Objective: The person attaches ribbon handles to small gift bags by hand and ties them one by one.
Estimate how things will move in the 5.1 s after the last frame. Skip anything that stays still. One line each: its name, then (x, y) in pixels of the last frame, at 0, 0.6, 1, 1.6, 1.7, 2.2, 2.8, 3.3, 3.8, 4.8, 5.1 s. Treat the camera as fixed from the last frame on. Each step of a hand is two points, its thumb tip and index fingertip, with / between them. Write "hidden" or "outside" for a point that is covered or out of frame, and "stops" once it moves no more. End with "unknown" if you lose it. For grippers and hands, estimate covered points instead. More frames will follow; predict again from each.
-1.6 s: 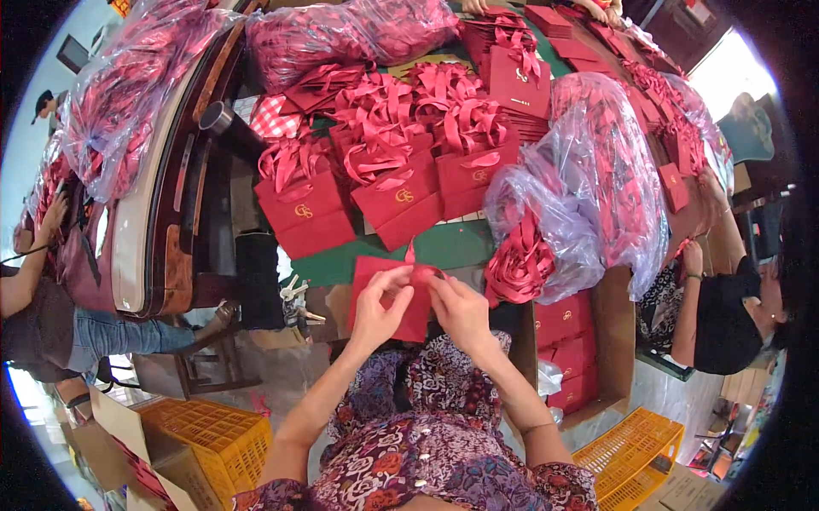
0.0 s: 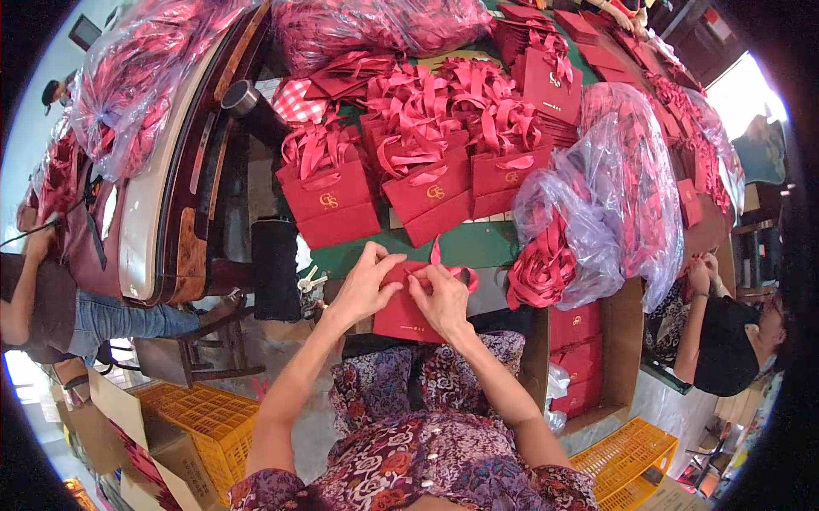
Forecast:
small red gift bag: (409, 307) (409, 311) (415, 307) (431, 314) (431, 314) (429, 308) (423, 313) (431, 311) (444, 309) (437, 298) (443, 293)
red ribbon handle: (461, 275) (457, 279) (461, 282) (441, 320) (442, 319) (438, 294) (442, 293) (447, 294) (460, 286) (444, 250) (444, 248)
left hand: (399, 284)/(402, 258) (395, 278)/(399, 269) (396, 280)/(401, 275) (418, 300)/(416, 296) (419, 299)/(417, 295) (420, 280)/(413, 275) (430, 261)/(423, 255) (434, 260)/(432, 248) (432, 317)/(422, 262) (466, 322)/(467, 297) (486, 317)/(481, 290)
right hand: (412, 279)/(419, 276) (405, 283)/(414, 283) (404, 284)/(413, 285) (425, 288)/(421, 286) (427, 289)/(423, 287) (450, 240)/(448, 238) (447, 254)/(453, 249) (454, 251)/(452, 249) (484, 236)/(480, 236) (506, 305)/(515, 303) (497, 289)/(501, 291)

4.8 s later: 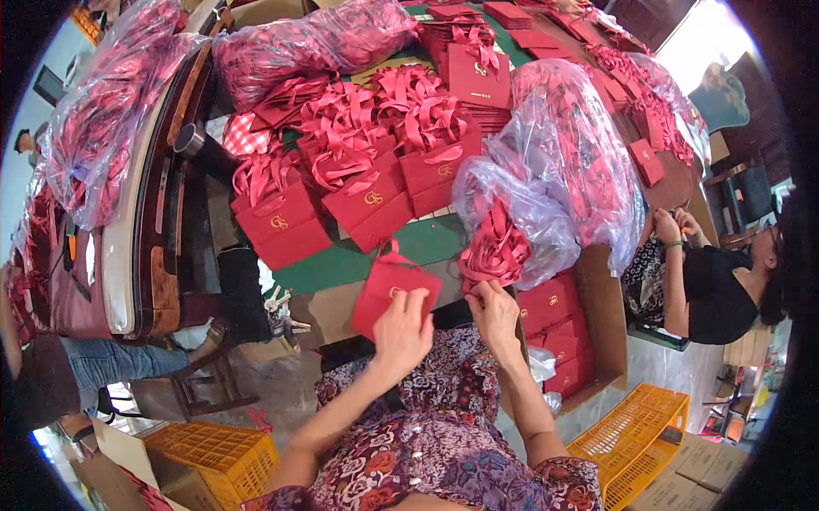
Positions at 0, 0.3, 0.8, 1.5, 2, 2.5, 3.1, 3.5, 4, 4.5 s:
small red gift bag: (394, 299) (400, 293) (406, 296) (416, 303) (415, 306) (414, 299) (411, 303) (410, 304) (403, 300) (419, 300)
red ribbon handle: hidden (460, 269) (459, 280) (459, 284) (457, 277) (461, 271) (463, 272) (433, 289) (442, 293) (443, 271)
left hand: (426, 317)/(422, 293) (446, 309)/(437, 284) (432, 304)/(437, 299) (422, 293)/(421, 265) (420, 288)/(422, 274) (414, 288)/(422, 274) (418, 289)/(419, 277) (428, 294)/(423, 287) (432, 296)/(431, 293) (439, 295)/(433, 289)
right hand: (468, 296)/(477, 292) (451, 280)/(457, 282) (455, 287)/(465, 288) (445, 291)/(452, 289) (434, 289)/(443, 291) (429, 292)/(438, 291) (428, 292)/(431, 285) (436, 281)/(437, 279) (434, 284)/(434, 277) (446, 251)/(451, 248)

